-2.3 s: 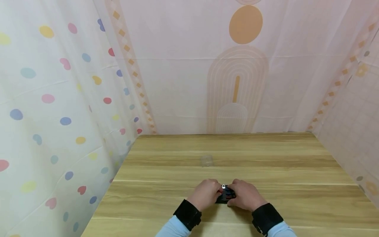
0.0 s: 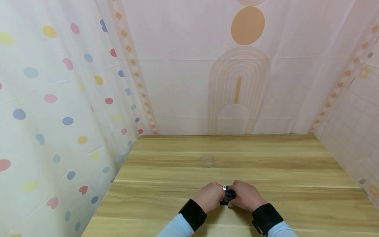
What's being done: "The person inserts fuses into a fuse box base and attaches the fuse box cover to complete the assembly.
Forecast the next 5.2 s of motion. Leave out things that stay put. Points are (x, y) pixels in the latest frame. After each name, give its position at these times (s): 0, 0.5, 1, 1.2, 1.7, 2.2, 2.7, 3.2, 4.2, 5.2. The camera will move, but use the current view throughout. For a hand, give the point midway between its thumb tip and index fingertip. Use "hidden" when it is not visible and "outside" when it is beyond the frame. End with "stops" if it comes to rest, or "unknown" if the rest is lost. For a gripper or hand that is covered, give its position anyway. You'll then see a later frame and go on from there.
left hand: (211, 199) (213, 199) (212, 197) (213, 198) (213, 197) (213, 198) (213, 198) (213, 198) (206, 187) (199, 166)

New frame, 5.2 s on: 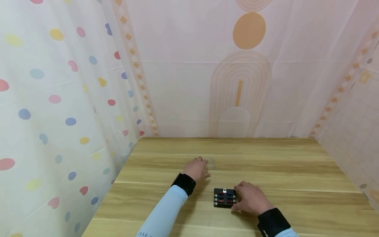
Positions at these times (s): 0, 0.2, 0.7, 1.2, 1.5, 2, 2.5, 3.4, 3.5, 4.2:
clear plastic fuse box cover: (210, 164) (210, 164) (210, 164) (211, 164) (211, 164) (212, 164) (212, 165) (213, 170) (213, 172) (221, 178)
left hand: (199, 168) (199, 166) (200, 163) (201, 163) (201, 164) (201, 165) (199, 166) (202, 170) (203, 171) (211, 177)

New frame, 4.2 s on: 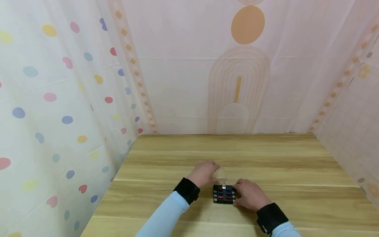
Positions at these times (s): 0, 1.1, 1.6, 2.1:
clear plastic fuse box cover: (220, 175) (226, 188) (228, 193) (228, 194)
left hand: (210, 174) (216, 190) (216, 196) (217, 196)

